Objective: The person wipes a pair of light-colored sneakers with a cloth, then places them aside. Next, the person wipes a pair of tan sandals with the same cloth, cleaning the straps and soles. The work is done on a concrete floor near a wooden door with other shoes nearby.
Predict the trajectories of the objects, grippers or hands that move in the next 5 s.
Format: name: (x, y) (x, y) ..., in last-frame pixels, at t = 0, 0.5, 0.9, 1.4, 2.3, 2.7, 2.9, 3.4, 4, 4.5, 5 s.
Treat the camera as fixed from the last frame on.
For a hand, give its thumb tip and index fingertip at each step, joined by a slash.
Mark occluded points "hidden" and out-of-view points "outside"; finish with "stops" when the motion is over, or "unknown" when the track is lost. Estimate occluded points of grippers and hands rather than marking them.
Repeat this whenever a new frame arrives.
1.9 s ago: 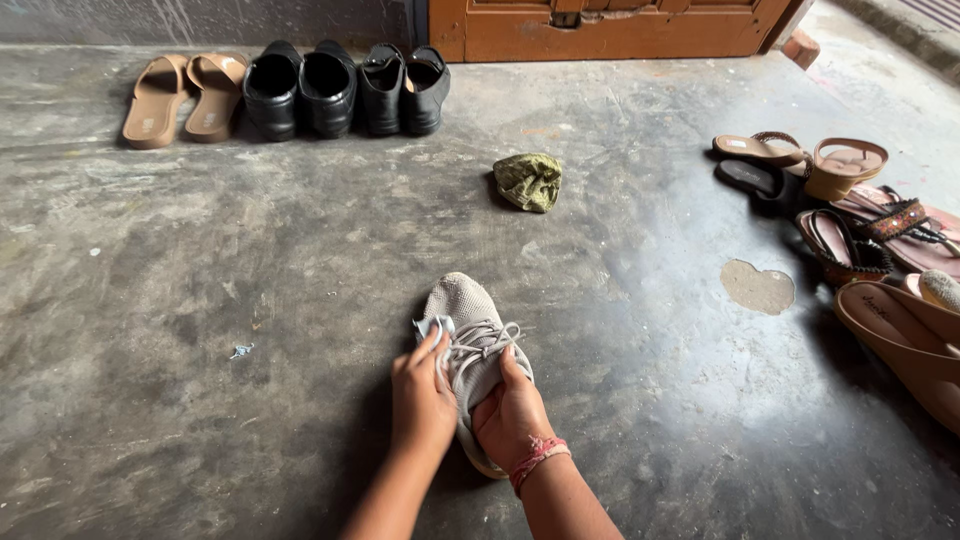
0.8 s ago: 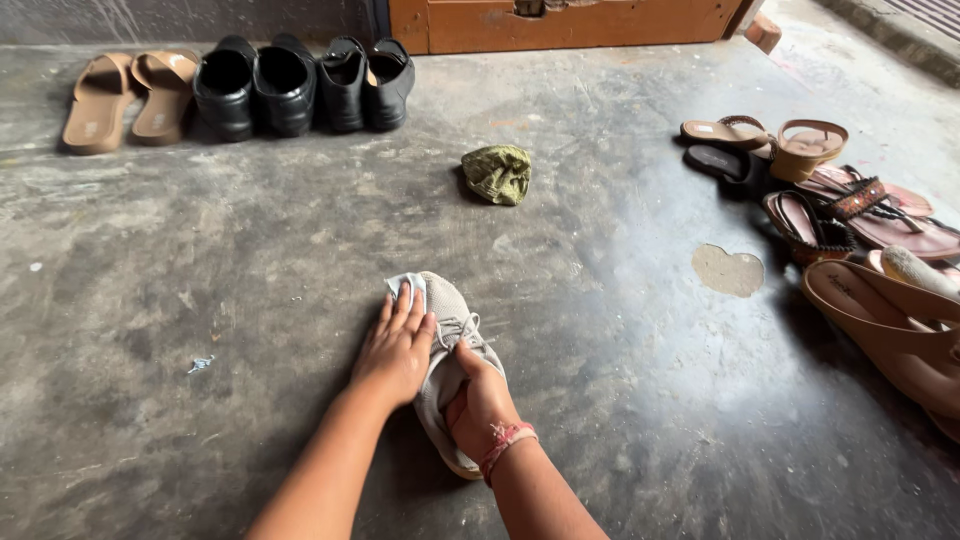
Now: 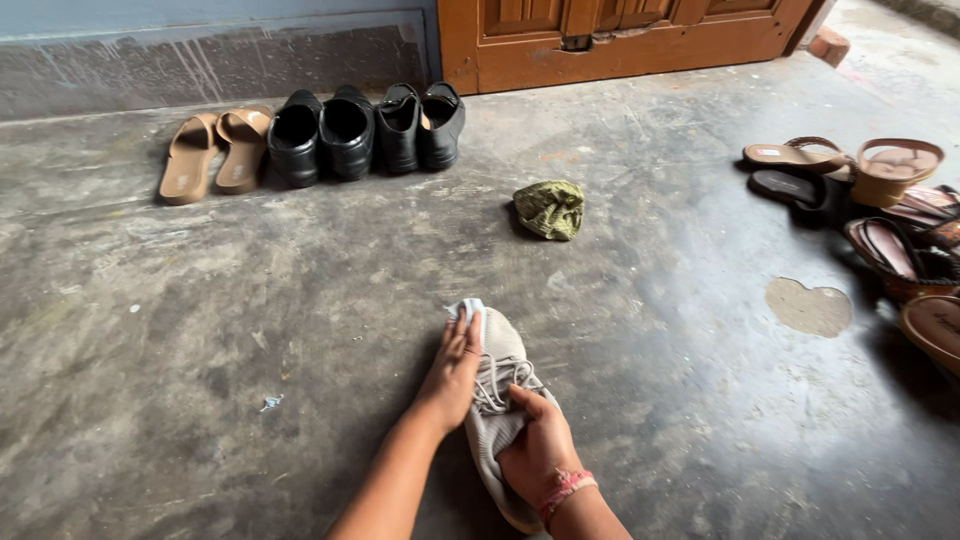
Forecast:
light grey knit sneaker: (502, 408) (507, 399) (495, 399) (480, 407) (475, 405) (478, 410) (480, 409) (478, 412) (468, 401) (491, 354) (479, 349)
small pale blue-white cloth: (466, 314) (482, 311) (481, 300) (465, 319) (512, 385) (457, 320) (471, 369) (465, 361) (452, 390) (441, 319) (431, 339)
left hand: (476, 332)/(477, 303) (486, 332)/(501, 308) (491, 312)/(507, 303) (458, 340)/(470, 320) (502, 399)/(516, 399) (427, 339)/(472, 328) (452, 397)/(512, 389) (452, 385)/(496, 389) (443, 434)/(498, 432) (424, 344)/(444, 302) (437, 352)/(441, 315)
right hand: (512, 384)/(491, 373) (516, 379)/(493, 370) (485, 396)/(472, 399) (456, 435)/(443, 419) (468, 409)/(444, 417) (460, 416)/(445, 426) (455, 445)/(440, 424) (453, 452)/(439, 440) (435, 440)/(427, 429) (438, 416)/(447, 404) (459, 412)/(463, 383)

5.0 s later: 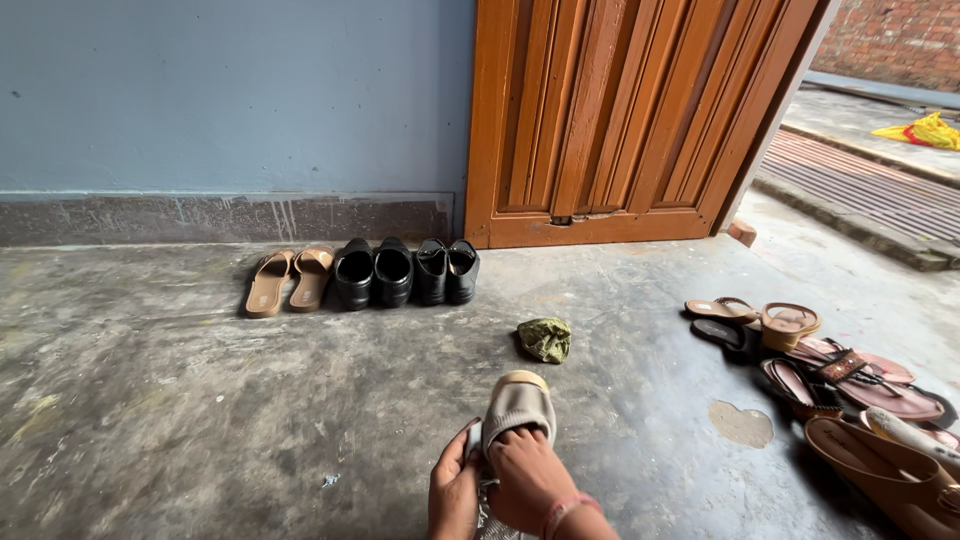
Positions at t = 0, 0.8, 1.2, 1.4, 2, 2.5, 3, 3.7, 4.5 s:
light grey knit sneaker: (513, 442) (483, 454) (474, 451) (470, 447) (477, 436) (489, 447) (487, 445) (479, 438) (471, 446)
small pale blue-white cloth: (473, 440) (506, 425) (487, 387) (514, 412) (461, 377) (481, 390) (505, 402) (479, 376) (454, 393)
left hand: (478, 449)/(479, 422) (506, 431)/(504, 417) (472, 396)/(479, 381) (508, 414)/(511, 407) (445, 371)/(471, 358) (477, 405)/(495, 388) (496, 415)/(507, 395) (466, 390)/(482, 374) (457, 389)/(448, 385)
right hand: (500, 490)/(501, 470) (536, 404)/(496, 407) (524, 396)/(473, 397) (539, 381)/(478, 399) (458, 503)/(463, 469) (546, 408)/(477, 400) (553, 401)/(477, 403) (532, 394)/(464, 394) (458, 471)/(464, 475)

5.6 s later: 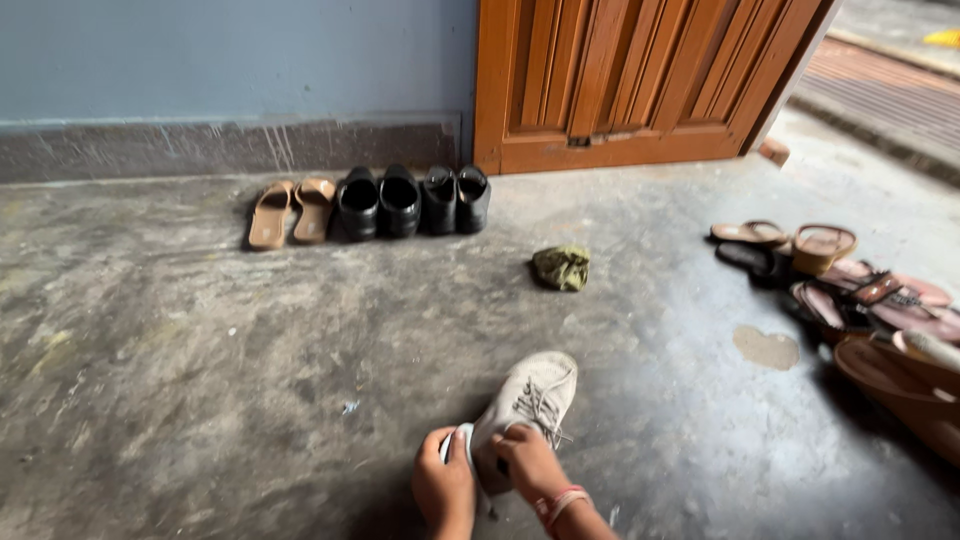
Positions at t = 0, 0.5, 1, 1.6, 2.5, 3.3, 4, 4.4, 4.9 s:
light grey knit sneaker: (523, 415) (539, 423) (518, 398) (504, 409) (497, 414) stops
small pale blue-white cloth: (458, 442) (484, 427) (466, 397) (466, 394) (473, 399) (441, 388) hidden hidden hidden
left hand: (458, 429)/(453, 430) (483, 435)/(484, 419) (462, 397)/(461, 388) (468, 391)/(465, 380) (479, 402)/(471, 395) (438, 379)/(430, 376) (533, 467)/(520, 442) (518, 511)/(500, 456) (535, 482)/(507, 435)
right hand: (495, 437)/(496, 446) (529, 414)/(505, 423) (498, 405)/(474, 420) (501, 453)/(493, 441) (481, 476)/(482, 440) (519, 404)/(516, 393) (508, 420)/(516, 416) (509, 422)/(519, 419) (531, 396)/(523, 364)

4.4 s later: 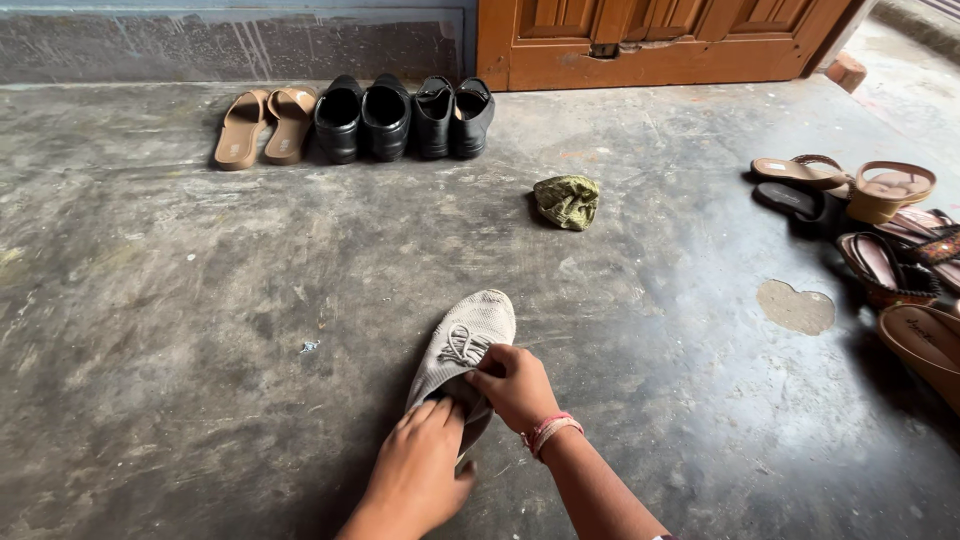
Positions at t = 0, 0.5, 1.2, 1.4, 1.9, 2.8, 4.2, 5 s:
light grey knit sneaker: (458, 368) (456, 367) (456, 380) (457, 373) (446, 371) (468, 267) (403, 269) hidden
small pale blue-white cloth: hidden hidden hidden hidden hidden (447, 311) hidden (766, 257)
left hand: (469, 473)/(456, 413) (494, 442)/(472, 388) (530, 408)/(519, 337) (521, 405)/(510, 341) (414, 429)/(412, 410) (473, 322)/(487, 313) (376, 260)/(371, 252) (760, 263)/(779, 213)
right hand: (470, 376)/(483, 373) (498, 349)/(493, 312) (507, 384)/(495, 304) (507, 382)/(500, 306) (491, 409)/(511, 318) (500, 290)/(475, 295) (452, 303)/(451, 298) (926, 308)/(914, 299)

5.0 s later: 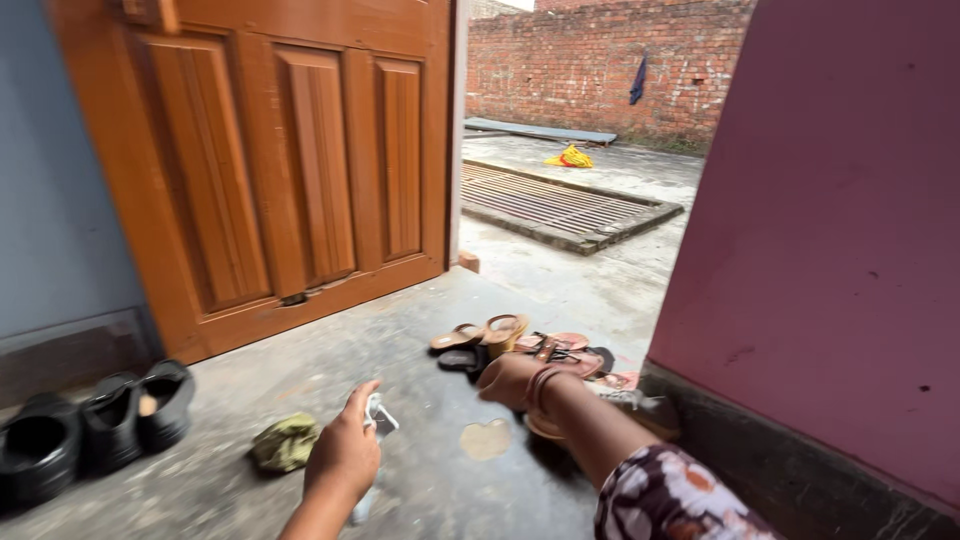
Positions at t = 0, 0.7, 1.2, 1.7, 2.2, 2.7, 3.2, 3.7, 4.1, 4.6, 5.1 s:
light grey knit sneaker: (636, 408) (623, 352) (619, 349) (408, 468) outside outside outside outside outside outside outside
small pale blue-white cloth: (375, 420) (524, 401) (465, 422) (302, 472) outside outside outside outside outside outside outside
left hand: (371, 428)/(371, 386) (523, 381)/(527, 372) (457, 399)/(465, 378) (278, 458)/(284, 445) outside/(202, 533) outside outside outside outside outside outside
right hand: (481, 399)/(482, 392) (660, 376)/(647, 342) (613, 352)/(611, 351) (390, 487)/(379, 479) outside outside outside outside outside outside outside

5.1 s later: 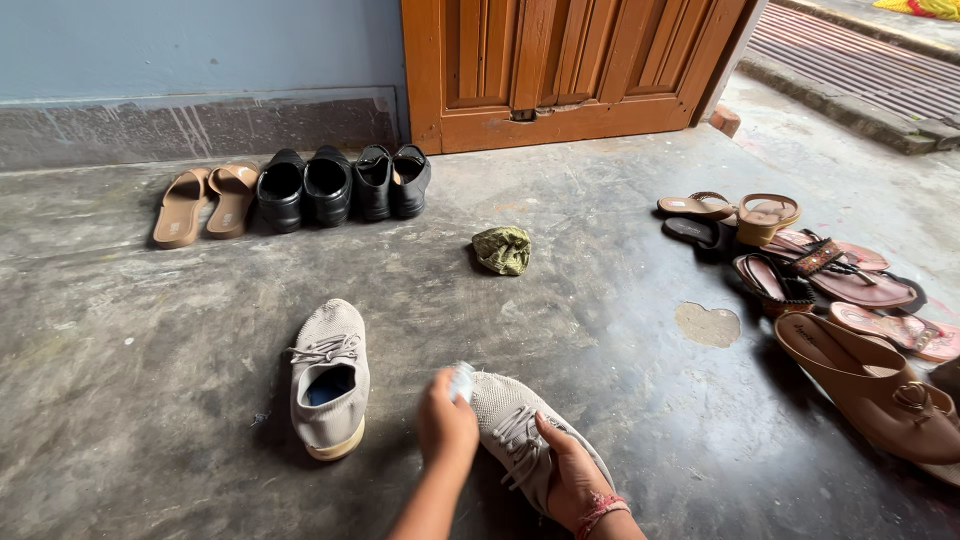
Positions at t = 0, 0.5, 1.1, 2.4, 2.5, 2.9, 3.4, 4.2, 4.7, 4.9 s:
light grey knit sneaker: (528, 441) (528, 436) (541, 445) (519, 435) (518, 434) (523, 433) (534, 389) (551, 361) (542, 350) (560, 335)
small pale blue-white cloth: (461, 382) (447, 368) (488, 374) hidden hidden (517, 381) (508, 336) (558, 351) (568, 355) (570, 365)
left hand: (457, 398)/(456, 381) (429, 374)/(440, 367) (461, 385)/(485, 358) (524, 420)/(540, 410) (537, 422)/(554, 412) (496, 401)/(519, 387) (481, 346)/(513, 320) (541, 341)/(566, 321) (545, 357)/(578, 330) (539, 373)/(580, 346)
right hand: (540, 420)/(521, 426) (534, 458)/(514, 439) (521, 490)/(510, 491) (517, 485)/(512, 491) (513, 479)/(510, 484) (526, 483)/(521, 488) (534, 357)/(495, 362) (591, 318)/(524, 314) (607, 325)/(538, 321) (624, 315)/(553, 315)

